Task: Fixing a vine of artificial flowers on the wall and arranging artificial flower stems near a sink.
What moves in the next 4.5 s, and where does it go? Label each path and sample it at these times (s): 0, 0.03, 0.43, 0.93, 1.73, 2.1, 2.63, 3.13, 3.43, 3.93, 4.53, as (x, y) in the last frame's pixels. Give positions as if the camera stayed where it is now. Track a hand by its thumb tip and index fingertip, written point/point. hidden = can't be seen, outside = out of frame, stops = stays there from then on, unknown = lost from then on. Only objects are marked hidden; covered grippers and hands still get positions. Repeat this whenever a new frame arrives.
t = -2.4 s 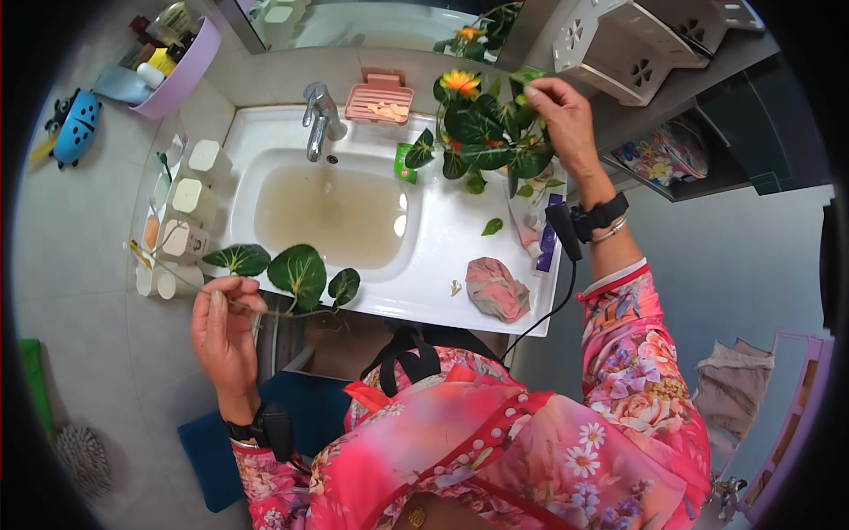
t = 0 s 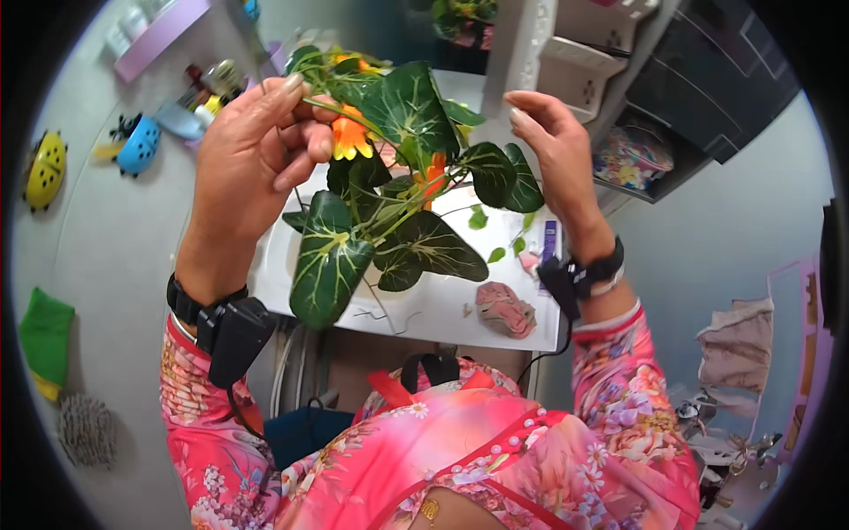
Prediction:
artificial flower vine with green leaves and orange and yellow blooms: (391, 185) (385, 186) (387, 158) (418, 196) (409, 168) (354, 160) (180, 306) (158, 403) (158, 478) outside outside
left hand: (279, 78)/(307, 96) (274, 81)/(303, 98) (283, 78)/(311, 88) (295, 99)/(310, 118) (227, 157)/(236, 165) (193, 200)/(194, 207) (89, 299)/(92, 279) unknown
right hand: (507, 117)/(506, 98) (512, 128)/(515, 104) (411, 231)/(405, 202) (524, 137)/(523, 126) (721, 145)/(684, 107) (680, 108)/(656, 87) (361, 228)/(346, 204) (323, 409)/(289, 398) (252, 417)/(246, 408) (226, 506)/(224, 498) (232, 497)/(231, 495)

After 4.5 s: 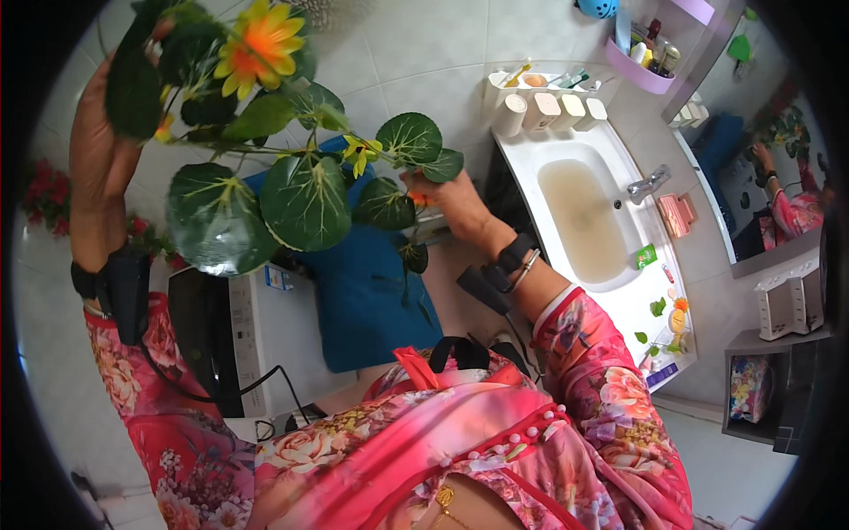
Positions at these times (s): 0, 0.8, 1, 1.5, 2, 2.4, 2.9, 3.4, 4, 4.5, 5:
artificial flower vine with green leaves and orange and yellow blooms: (299, 166) (355, 165) (382, 178) (401, 221) (417, 219) (418, 215) (421, 210) (443, 224) (445, 232) (460, 229) (480, 261)
left hand: (117, 77)/(153, 32) (216, 156)/(221, 164) (237, 189)/(230, 215) (393, 240)/(415, 221) (395, 202)/(397, 197) (387, 151)/(380, 155) (385, 136)/(372, 149) (407, 153)/(389, 166) (403, 152)/(391, 166) (422, 153)/(411, 166) (440, 170)/(427, 185)
right hand: (411, 176)/(410, 174) (432, 126)/(432, 130) (430, 114)/(425, 122) (401, 138)/(408, 147) (409, 140)/(403, 151) (434, 175)/(432, 176) (460, 188)/(457, 174) (463, 183)/(467, 172) (478, 190)/(475, 184) (476, 176)/(467, 172) (475, 218)/(464, 214)

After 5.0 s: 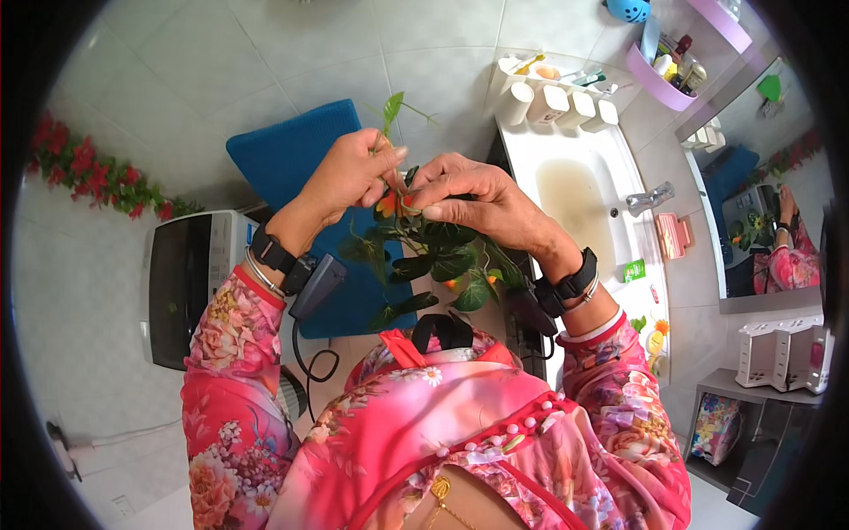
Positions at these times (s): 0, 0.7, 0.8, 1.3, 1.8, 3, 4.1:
artificial flower vine with green leaves and orange and yellow blooms: (435, 249) (425, 249) (422, 252) (423, 237) (437, 225) (439, 218) (422, 227)
left hand: (406, 146)/(391, 161) (418, 167)/(401, 171) (421, 169)/(403, 173) (416, 161)/(403, 175) (416, 192)/(416, 182) (383, 189)/(392, 167) (396, 203)/(395, 204)
right hand: (432, 202)/(420, 196) (417, 224)/(404, 218) (412, 239)/(402, 233) (456, 185)/(441, 183) (466, 169)/(449, 165) (470, 152)/(463, 153) (455, 175)/(457, 170)

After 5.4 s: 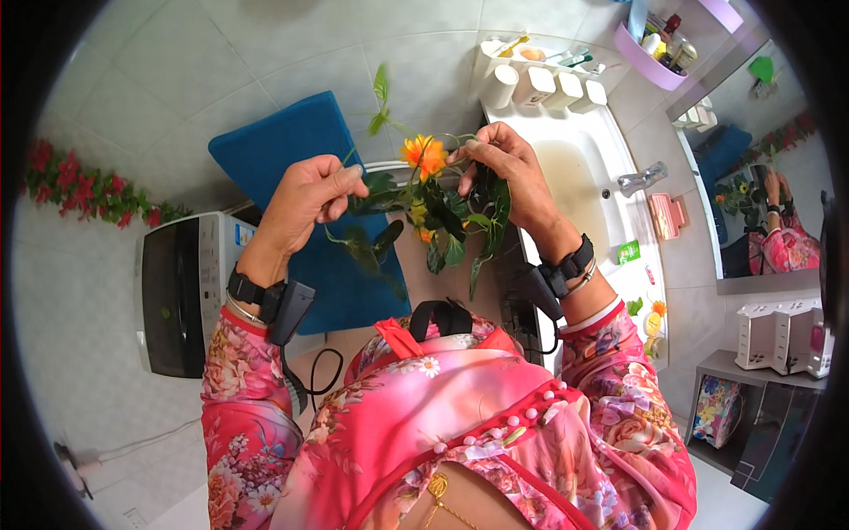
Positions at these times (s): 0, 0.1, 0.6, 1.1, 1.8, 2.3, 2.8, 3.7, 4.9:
artificial flower vine with green leaves and orange and yellow blooms: (431, 209) (435, 204) (442, 200) (442, 206) (432, 207) (435, 215) (423, 209) (428, 222) (454, 225)
left hand: (355, 162)/(355, 183) (353, 156)/(346, 185) (285, 134)/(288, 124) (395, 175)/(395, 164) (407, 179)/(410, 168) (391, 197)/(399, 189) (355, 180)/(364, 168) (398, 209)/(408, 198) (390, 209)/(393, 197)
right hand: (473, 140)/(479, 141) (475, 139)/(481, 139) (487, 130)/(493, 131) (467, 134)/(474, 135) (451, 147)/(465, 140) (474, 148)/(481, 151) (486, 149)/(491, 163) (464, 154)/(464, 160) (492, 155)/(487, 166)

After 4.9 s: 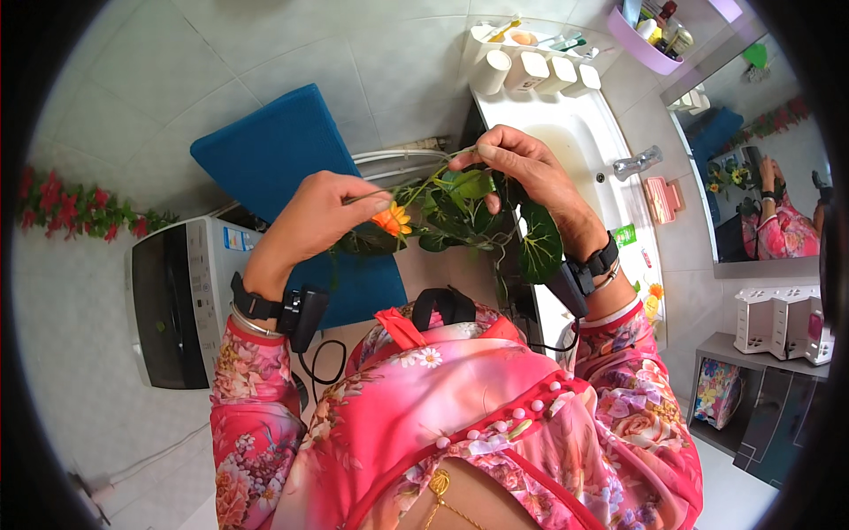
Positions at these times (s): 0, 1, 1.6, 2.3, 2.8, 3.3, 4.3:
artificial flower vine with green leaves and orange and yellow blooms: (448, 215) (439, 206) (361, 158) (332, 154) (313, 173) (335, 189) (372, 202)
left hand: (380, 201)/(383, 188) (410, 181)/(404, 188) (279, 93)/(295, 109) (221, 92)/(241, 94) (175, 132)/(194, 124) (226, 142)/(251, 127) (266, 189)/(278, 185)
right hand: (486, 140)/(481, 152) (476, 152)/(475, 163) (518, 149)/(508, 150) (407, 182)/(414, 178) (457, 194)/(464, 196) (473, 205)/(474, 197) (438, 122)/(437, 126)

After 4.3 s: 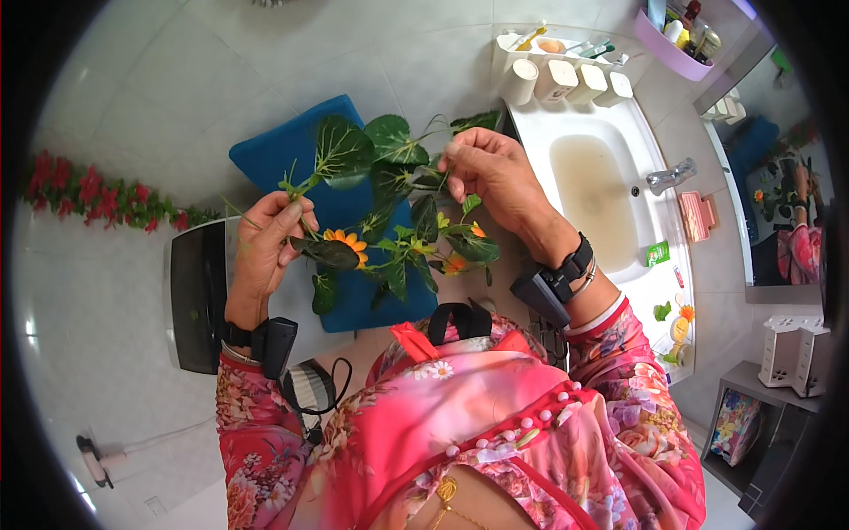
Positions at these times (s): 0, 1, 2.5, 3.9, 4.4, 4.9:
artificial flower vine with green leaves and orange and yellow blooms: (391, 219) (258, 244) (450, 142) (482, 96) (500, 91) (514, 96)
left hand: (294, 203)/(305, 199) (45, 209)/(47, 199) outside outside/(474, 14) (520, 18)/(510, 36) outside
right hand: (456, 143)/(456, 146) (530, 203)/(526, 204) outside outside outside outside

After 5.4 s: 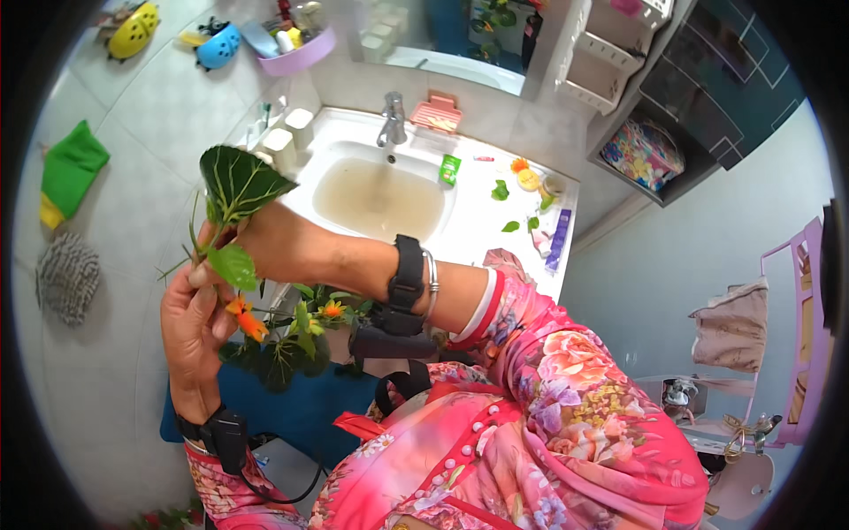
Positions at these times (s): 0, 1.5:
artificial flower vine with green leaves and orange and yellow blooms: (265, 311) (311, 244)
left hand: (204, 275)/(218, 248) (233, 218)/(243, 215)
right hand: (198, 270)/(210, 262) (534, 173)/(534, 172)

